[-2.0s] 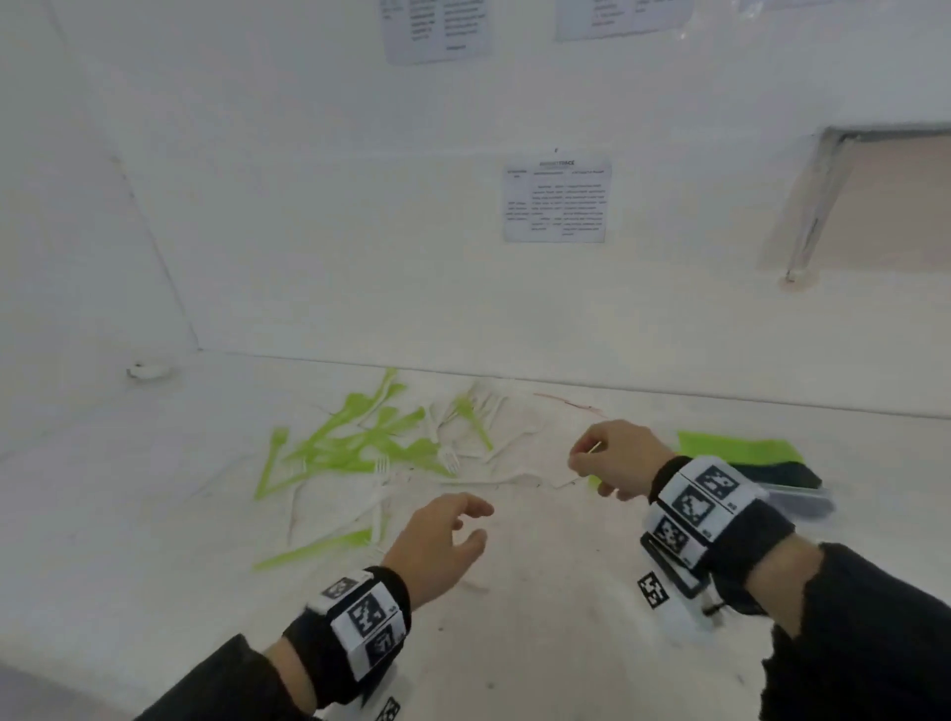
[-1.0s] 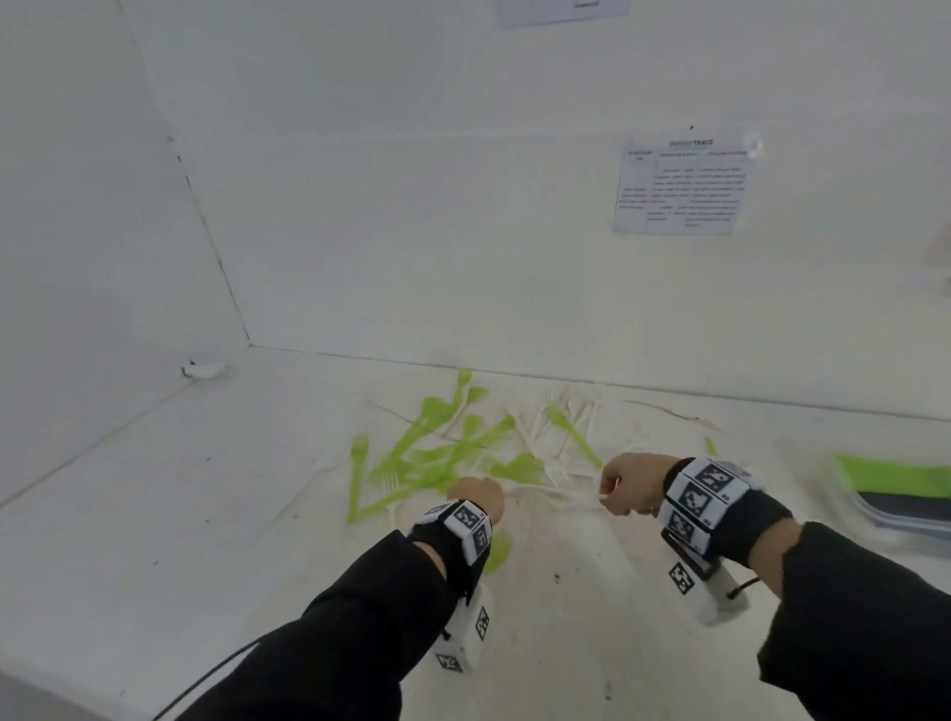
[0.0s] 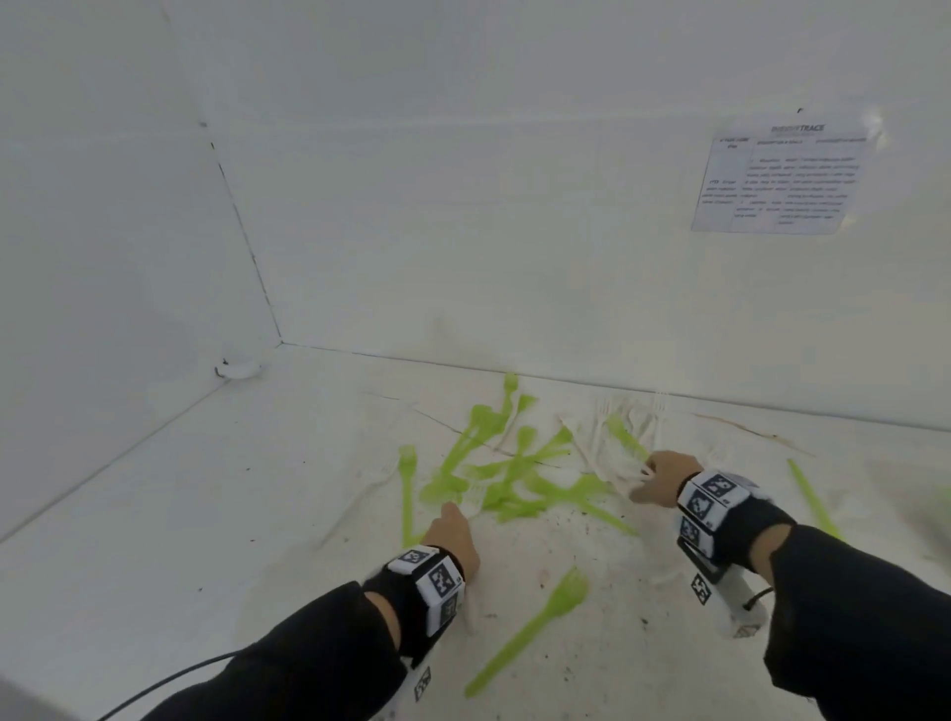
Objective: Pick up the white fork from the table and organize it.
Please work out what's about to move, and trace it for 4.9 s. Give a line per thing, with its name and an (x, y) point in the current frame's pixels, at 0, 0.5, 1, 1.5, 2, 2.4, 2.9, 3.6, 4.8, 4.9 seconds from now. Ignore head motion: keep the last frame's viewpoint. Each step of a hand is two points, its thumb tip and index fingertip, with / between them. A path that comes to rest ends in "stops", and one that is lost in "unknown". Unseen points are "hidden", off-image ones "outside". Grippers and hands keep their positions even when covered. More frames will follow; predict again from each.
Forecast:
bunch of white plastic forks: hidden (437, 496) (370, 469) (379, 464) (377, 464) (491, 454) (626, 470) (664, 524) (642, 491) (639, 486)
left hand: (466, 543)/(440, 505) (439, 500)/(432, 505) (358, 472)/(357, 483) (370, 478)/(358, 471) (370, 472)/(357, 472) (490, 450)/(489, 457) (620, 491)/(620, 467) (636, 493)/(670, 512) (647, 504)/(640, 510) (646, 496)/(656, 523)
right hand: (627, 481)/(650, 471) (655, 457)/(666, 465) (602, 416)/(609, 431) (558, 485)/(576, 485) (539, 515)/(556, 502) (511, 403)/(532, 418) (621, 442)/(632, 441) (655, 450)/(669, 450) (629, 436)/(634, 440) (621, 435)/(628, 443)

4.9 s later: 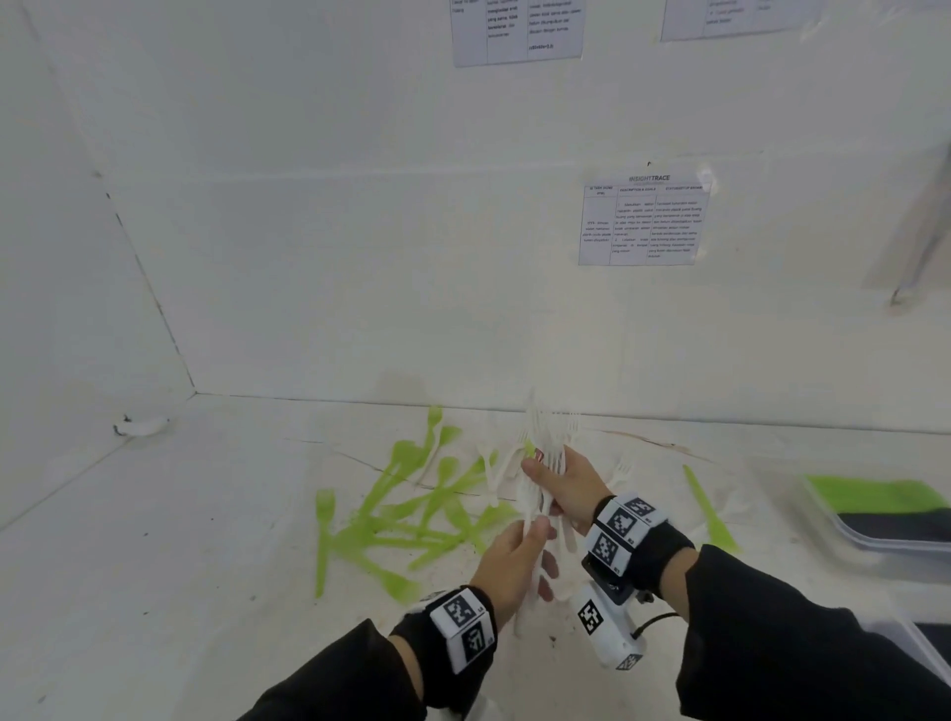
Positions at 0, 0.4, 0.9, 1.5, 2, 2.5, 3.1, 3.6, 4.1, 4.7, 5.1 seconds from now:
bunch of white plastic forks: (538, 505) (531, 512) (512, 526) (499, 518) (516, 523) (509, 526) (507, 524) (502, 521) (502, 527) (499, 535) (503, 541)
white plastic fork: hidden hidden hidden hidden hidden hidden hidden (617, 549) (617, 549) (617, 549) (597, 574)
left hand: (543, 514)/(554, 539) (521, 508)/(544, 533) (508, 519)/(525, 531) (482, 483)/(518, 503) (503, 508)/(529, 509) (501, 510)/(538, 521) (490, 506)/(530, 521) (494, 509)/(527, 518) (494, 511)/(525, 522) (497, 512)/(526, 527) (503, 520)/(514, 524)
right hand: (521, 458)/(527, 465) (515, 468)/(521, 469) (525, 476)/(538, 475) (505, 488)/(499, 506) (521, 493)/(523, 482) (505, 502)/(503, 496) (504, 505)/(511, 504) (501, 504)/(508, 502) (513, 500)/(499, 503) (502, 525)/(500, 522) (597, 532)/(631, 535)

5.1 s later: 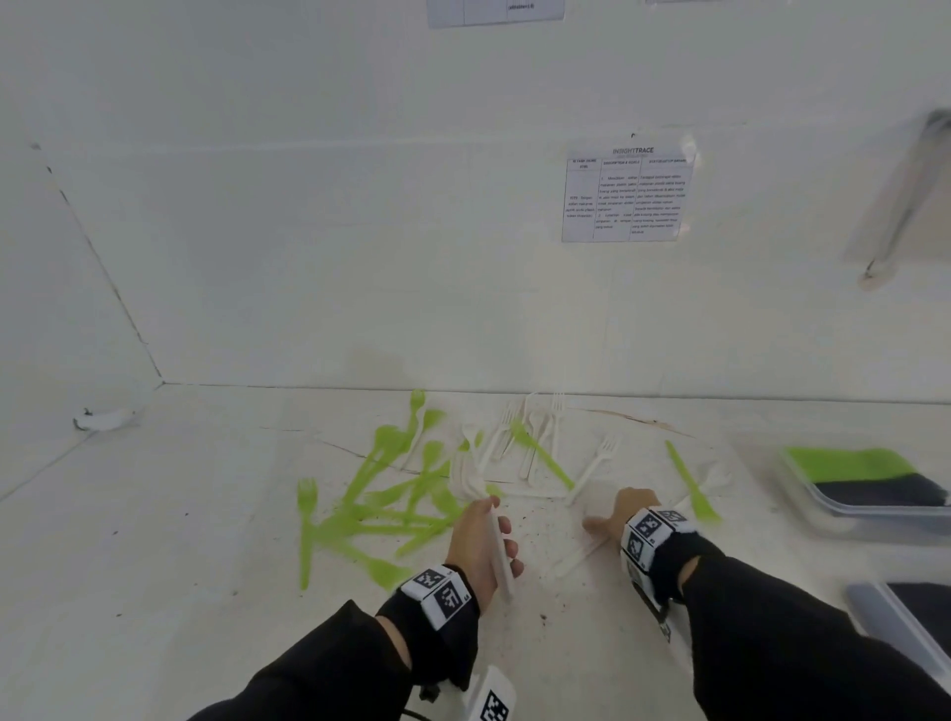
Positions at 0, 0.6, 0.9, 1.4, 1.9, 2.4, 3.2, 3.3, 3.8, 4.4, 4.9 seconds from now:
bunch of white plastic forks: (492, 523) (504, 505) (492, 503) (495, 500) (500, 475) (509, 483) (508, 492) stops
white plastic fork: (585, 551) (501, 474) hidden hidden hidden hidden hidden hidden hidden hidden hidden
left hand: (491, 502)/(502, 506) (500, 485)/(528, 486) (487, 486)/(502, 492) (492, 485)/(505, 490) (498, 462)/(508, 466) (505, 471)/(516, 471) (504, 479)/(515, 479) (503, 479)/(515, 480) (507, 485)/(518, 486) (509, 474)/(530, 477) (509, 479)/(517, 481)
right hand: (584, 510)/(617, 511) (494, 483)/(506, 490) (555, 433)/(554, 446) (539, 440)/(545, 417) (564, 431)/(568, 399) (555, 399)/(570, 402) (536, 427)/(549, 425) (541, 421)/(553, 419) (548, 382)/(567, 396) (509, 471)/(519, 477) (517, 472)/(517, 479)

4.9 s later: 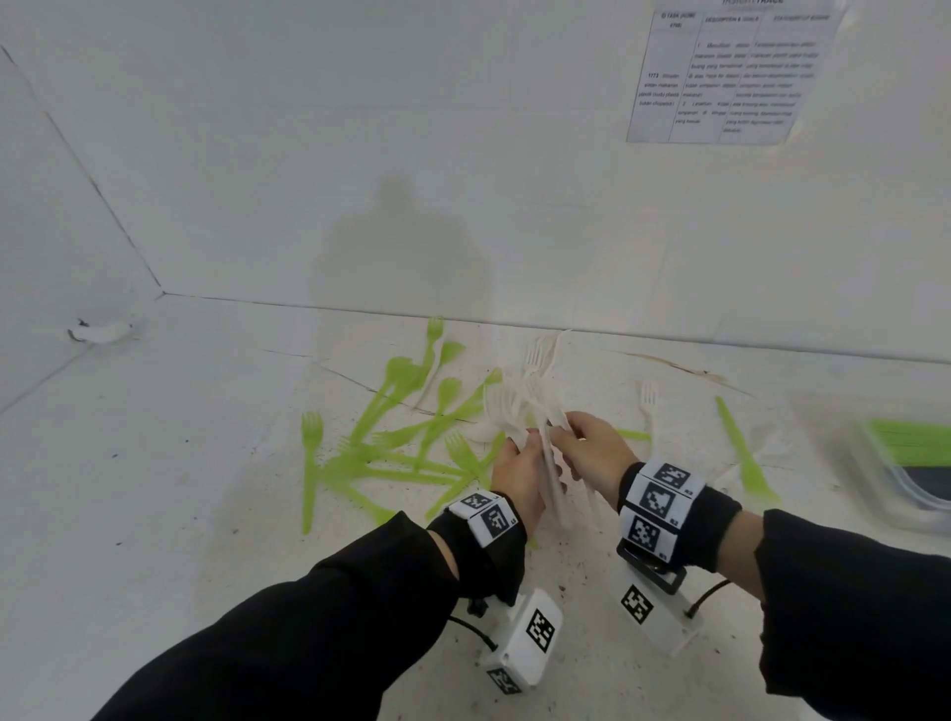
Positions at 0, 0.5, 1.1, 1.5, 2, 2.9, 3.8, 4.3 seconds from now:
bunch of white plastic forks: (538, 453) (537, 458) (530, 447) (529, 454) (534, 457) (536, 464) (540, 477) (556, 492)
white plastic fork: (747, 462) (747, 462) (747, 462) (747, 462) (747, 462) (747, 462) (735, 473) (729, 478)
left hand: (534, 433)/(542, 435) (526, 439)/(551, 446) (531, 430)/(540, 434) (525, 435)/(540, 442) (537, 445)/(548, 450) (528, 444)/(549, 442) (546, 450)/(550, 457) (566, 463)/(564, 481)
right hand: (544, 429)/(543, 437) (539, 438)/(546, 424) (547, 434)/(530, 449) (537, 445)/(527, 463) (561, 421)/(556, 403) (544, 443)/(546, 435) (650, 428)/(662, 430) (759, 451)/(784, 453)

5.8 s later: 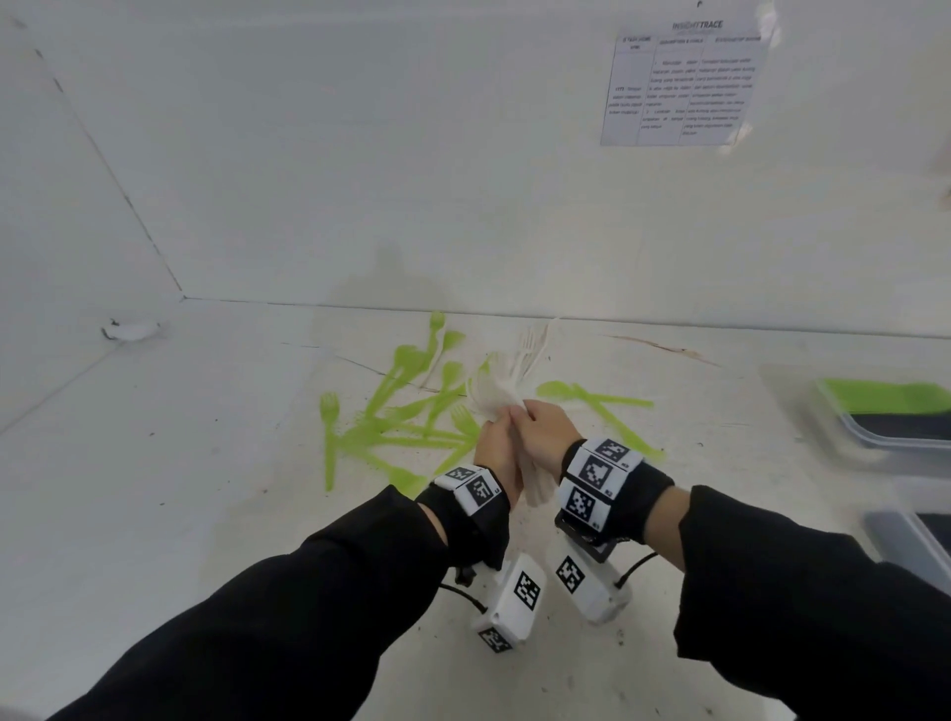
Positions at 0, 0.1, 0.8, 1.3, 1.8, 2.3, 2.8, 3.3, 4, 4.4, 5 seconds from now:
bunch of white plastic forks: (514, 431) (513, 430) (467, 420) (397, 414) (390, 395) (406, 390) (412, 388) (456, 367) (484, 378) stops
left hand: (505, 413)/(527, 422) (508, 420)/(522, 428) (465, 417)/(483, 409) (395, 396)/(405, 404) (387, 376)/(393, 385) (406, 375)/(413, 379) (410, 372)/(418, 377) (446, 347)/(462, 361) (471, 357)/(490, 376) (476, 360)/(494, 380) (491, 375)/(492, 379)
right hand: (514, 404)/(503, 424) (513, 408)/(501, 423) (468, 405)/(466, 394) (419, 359)/(421, 360) (431, 358)/(439, 355) (452, 345)/(460, 350) (453, 371)/(460, 374) (460, 361)/(473, 365) (495, 371)/(501, 366) (489, 377)/(502, 381) (511, 361)/(502, 360)

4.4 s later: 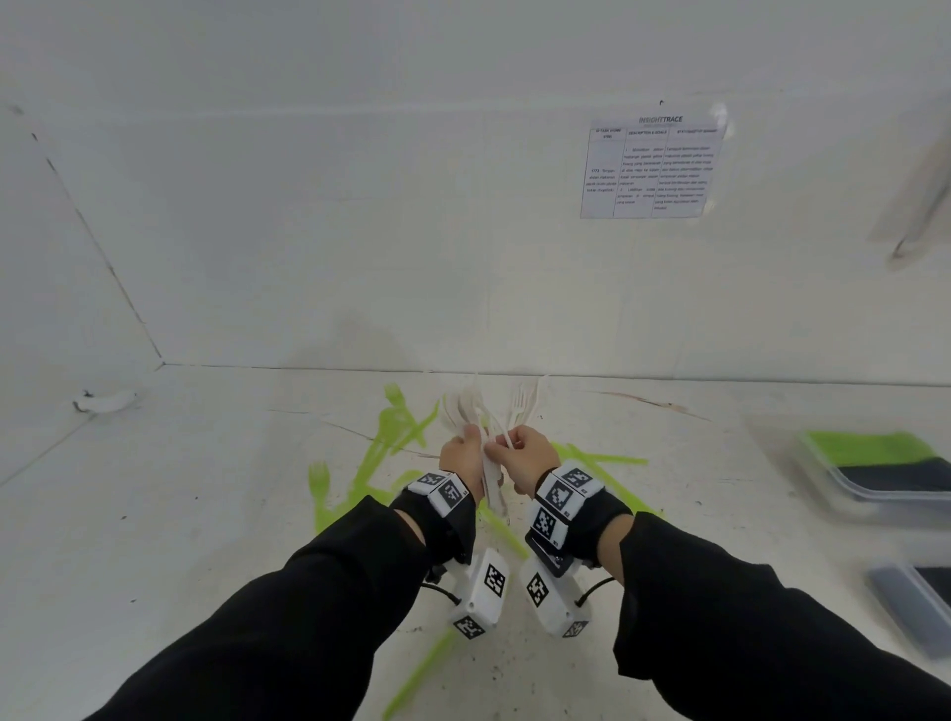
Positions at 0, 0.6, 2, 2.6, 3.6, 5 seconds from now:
bunch of white plastic forks: (480, 446) (480, 451) (474, 451) (480, 464) (485, 476) (461, 457)
left hand: (472, 426)/(491, 445) (488, 441)/(489, 445) (463, 437)/(475, 446) (476, 452)/(488, 461) (486, 454)/(480, 466) (465, 436)/(466, 440)
right hand: (486, 443)/(499, 448) (507, 426)/(498, 424) (473, 443)/(487, 435) (476, 458)/(494, 442) (488, 466)/(489, 455) (515, 409)/(522, 393)

